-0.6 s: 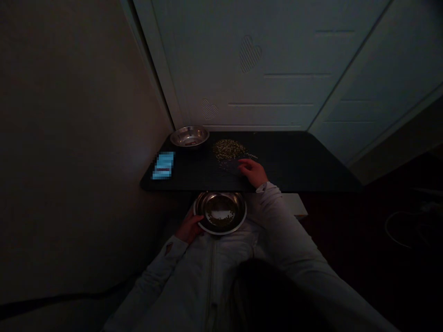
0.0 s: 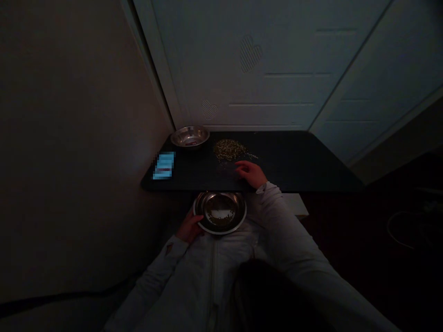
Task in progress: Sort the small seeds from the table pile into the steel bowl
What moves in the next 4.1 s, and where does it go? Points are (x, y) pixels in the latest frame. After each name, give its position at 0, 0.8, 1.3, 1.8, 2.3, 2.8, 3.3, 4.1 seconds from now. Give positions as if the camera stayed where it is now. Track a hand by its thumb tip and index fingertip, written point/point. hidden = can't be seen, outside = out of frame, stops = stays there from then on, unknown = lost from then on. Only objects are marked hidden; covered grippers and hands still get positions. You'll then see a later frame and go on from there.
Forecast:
clear plastic scraper: (228, 170) (216, 178) (215, 180) (216, 181) (243, 156) (240, 163) stops
right hand: (236, 172)/(233, 166) (226, 177)/(222, 172) (226, 181)/(221, 176) (226, 181)/(222, 177) (249, 159)/(248, 154) (249, 163)/(246, 160) stops

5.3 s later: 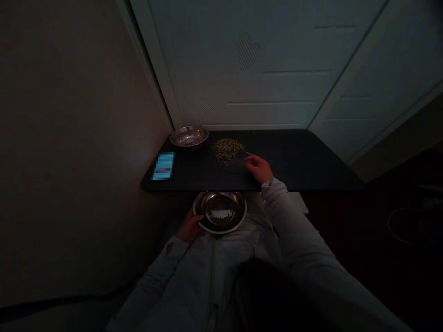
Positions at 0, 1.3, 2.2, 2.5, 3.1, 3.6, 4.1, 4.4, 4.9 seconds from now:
clear plastic scraper: (236, 164) (223, 173) (221, 179) (224, 167) (233, 162) (242, 161) (251, 161) stops
right hand: (246, 165)/(243, 162) (233, 174)/(229, 170) (229, 182)/(230, 180) (227, 173)/(230, 174) (233, 169)/(236, 171) (243, 168)/(246, 171) (258, 164)/(260, 166) stops

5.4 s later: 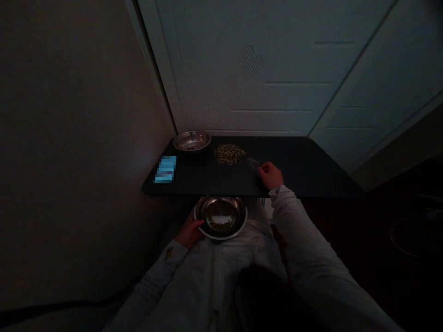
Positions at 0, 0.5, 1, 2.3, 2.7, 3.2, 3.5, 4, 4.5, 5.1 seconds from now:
clear plastic scraper: (252, 165) (244, 167) stops
right hand: (259, 169)/(260, 170) (250, 164)/(250, 163) (251, 165)/(250, 165) (251, 167)/(250, 166) (251, 167)/(250, 167) stops

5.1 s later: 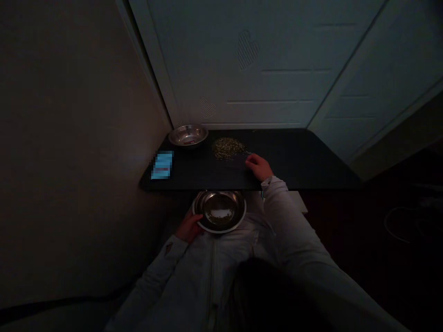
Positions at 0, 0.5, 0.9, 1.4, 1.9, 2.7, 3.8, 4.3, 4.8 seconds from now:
clear plastic scraper: (237, 161) (241, 160) (235, 165) (229, 170) (226, 171) (227, 168) (220, 176) (238, 162) (239, 160)
right hand: (246, 163)/(247, 163) (249, 161)/(250, 163) (243, 167)/(244, 167) (238, 171)/(239, 171) (235, 171)/(235, 172) (235, 171)/(233, 170) (229, 181)/(224, 176) (245, 164)/(244, 160) (246, 163)/(246, 159)

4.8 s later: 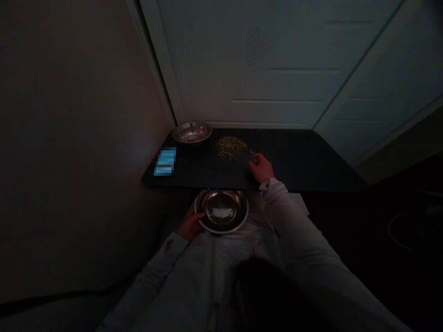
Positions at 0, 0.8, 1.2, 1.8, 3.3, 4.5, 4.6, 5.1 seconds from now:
clear plastic scraper: (244, 160) (238, 159) (238, 159) (231, 158) (226, 161) (232, 161) (232, 161) (239, 162)
right hand: (251, 163)/(250, 159) (246, 159)/(245, 155) (246, 160)/(244, 156) (239, 158)/(237, 153) (234, 161)/(230, 157) (241, 161)/(238, 158) (241, 161)/(238, 158) (248, 160)/(246, 161)

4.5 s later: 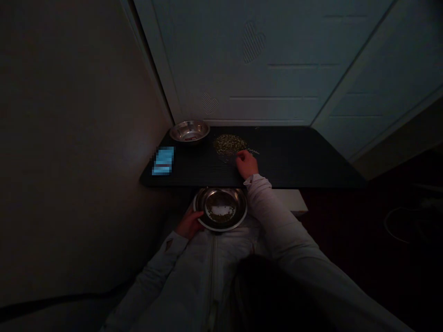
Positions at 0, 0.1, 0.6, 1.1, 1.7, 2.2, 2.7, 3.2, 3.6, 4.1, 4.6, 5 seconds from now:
right hand: (238, 158)/(235, 156) (238, 158)/(235, 155) (245, 158)/(243, 159) (247, 157)/(245, 158) (248, 157)/(245, 157) (247, 157)/(244, 158) (246, 158)/(244, 157) (245, 158)/(243, 157) (246, 158)/(244, 157) (243, 159)/(241, 157) (240, 160)/(236, 157) (239, 163)/(234, 160)

